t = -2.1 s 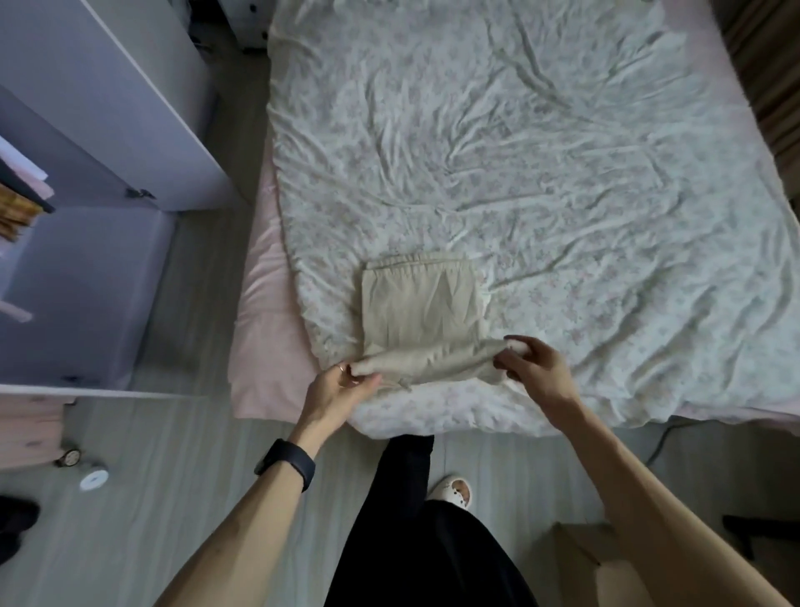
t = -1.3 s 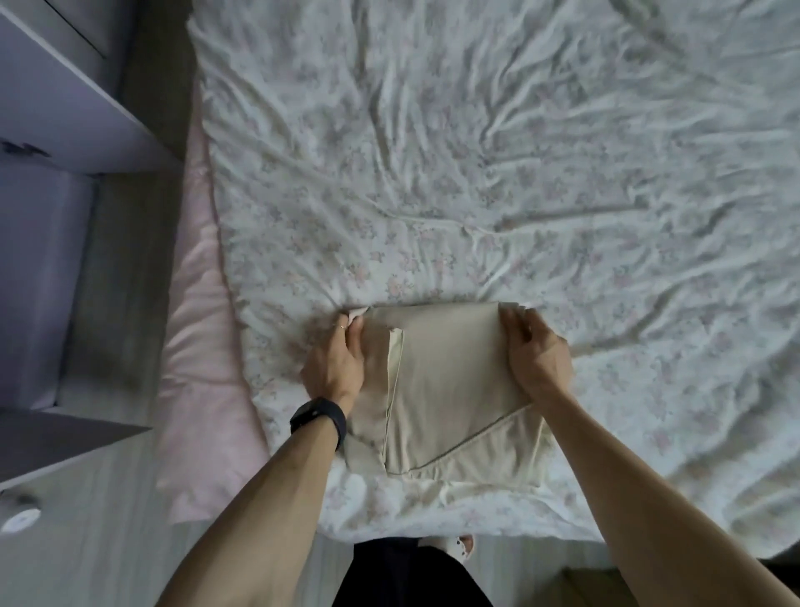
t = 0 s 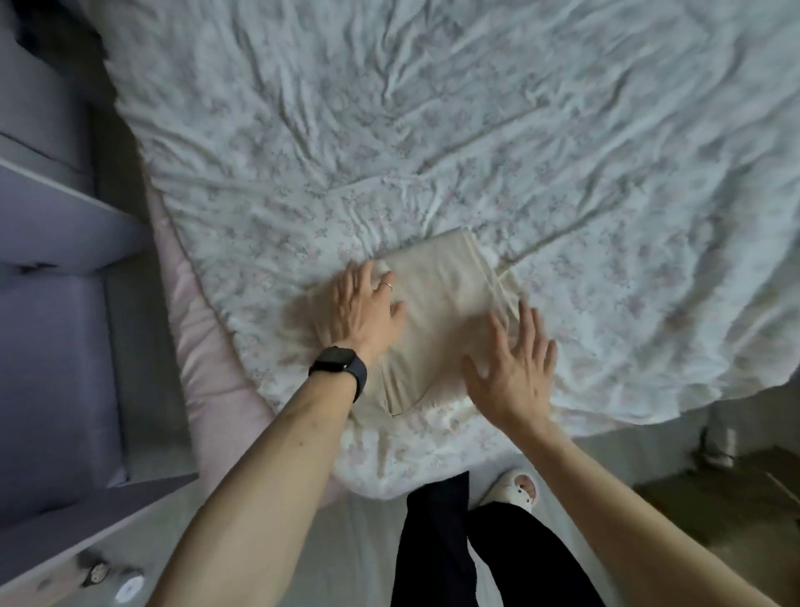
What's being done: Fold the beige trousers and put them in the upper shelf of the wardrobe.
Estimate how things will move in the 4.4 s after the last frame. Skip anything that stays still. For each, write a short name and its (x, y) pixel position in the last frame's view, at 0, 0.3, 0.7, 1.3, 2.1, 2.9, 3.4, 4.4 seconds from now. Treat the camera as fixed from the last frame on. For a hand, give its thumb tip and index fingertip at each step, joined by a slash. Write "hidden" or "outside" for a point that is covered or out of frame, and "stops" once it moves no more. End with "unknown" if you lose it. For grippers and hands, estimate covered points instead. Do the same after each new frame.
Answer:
beige trousers: (422, 323) (430, 333) (428, 322) (421, 325) (343, 407) hidden hidden hidden
left hand: (400, 301)/(389, 271) (452, 330)/(474, 292) (421, 289)/(426, 246) (405, 274)/(436, 246) (265, 383)/(242, 275) unknown
right hand: (464, 357)/(490, 312) (445, 378)/(468, 336) (486, 352)/(540, 357) (431, 379)/(497, 380) (418, 418)/(525, 318) unknown

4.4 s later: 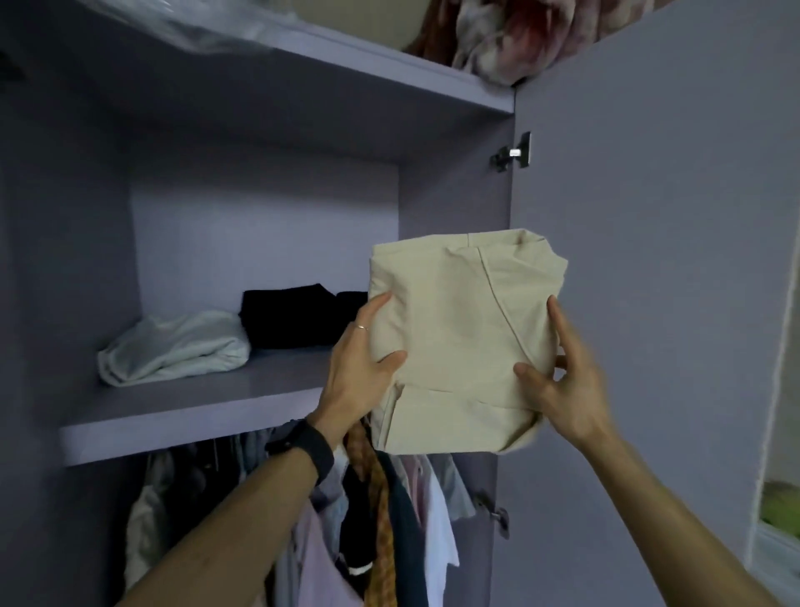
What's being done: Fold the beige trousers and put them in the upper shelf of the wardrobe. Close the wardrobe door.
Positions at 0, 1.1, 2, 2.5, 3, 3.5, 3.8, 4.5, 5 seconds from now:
beige trousers: (462, 340) (174, 309) (158, 327) (157, 351) (163, 319) stops
left hand: (400, 352)/(386, 291) (122, 278)/(117, 260) (163, 315)/(149, 310) (154, 314)/(143, 307) (152, 278)/(136, 285) (135, 322)/(130, 319) (176, 346)/(160, 326) (407, 534)/(398, 502) (594, 534)/(585, 475)
right hand: (520, 364)/(553, 300) (210, 292)/(225, 272) (180, 310)/(197, 303) (177, 312)/(183, 302) (177, 286)/(175, 287) (190, 326)/(184, 309) (239, 340)/(235, 310) (460, 540)/(454, 521) (696, 530)/(729, 521)

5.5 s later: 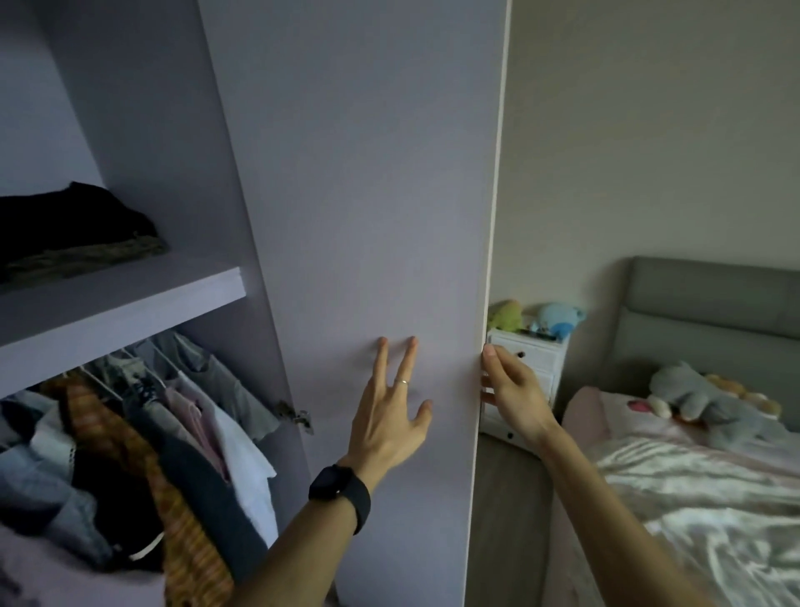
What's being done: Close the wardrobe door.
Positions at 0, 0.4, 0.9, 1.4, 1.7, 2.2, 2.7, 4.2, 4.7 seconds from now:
plain wardrobe door: (375, 282) (368, 339) (213, 370) (131, 341) (127, 339) (124, 308) (163, 285) stops
left hand: (431, 398)/(410, 337) (434, 461)/(387, 388) (160, 579)/(141, 536) (28, 544)/outside (12, 526)/outside (11, 532)/outside outside unknown
right hand: (482, 346)/(471, 370) (443, 410)/(421, 404) (156, 508)/(166, 438) (40, 471)/(32, 407) (62, 451)/(30, 404) (114, 442)/(56, 408) outside unknown

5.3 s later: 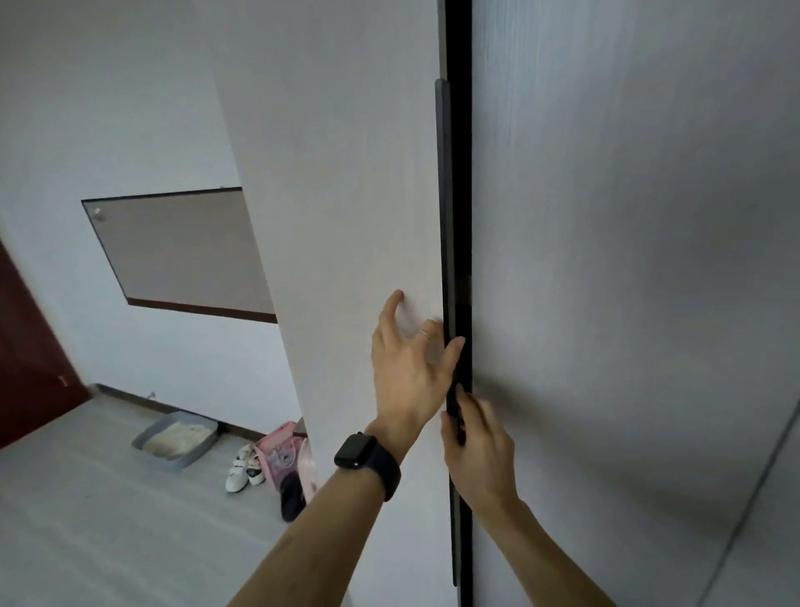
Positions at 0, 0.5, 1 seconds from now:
wardrobe door with long black handle: (352, 275) (361, 254) (366, 240)
left hand: (458, 340)/(443, 334) (467, 320)/(461, 324) (473, 307)/(468, 309)
right hand: (445, 420)/(457, 393) (470, 391)/(477, 368) (473, 361)/(490, 337)

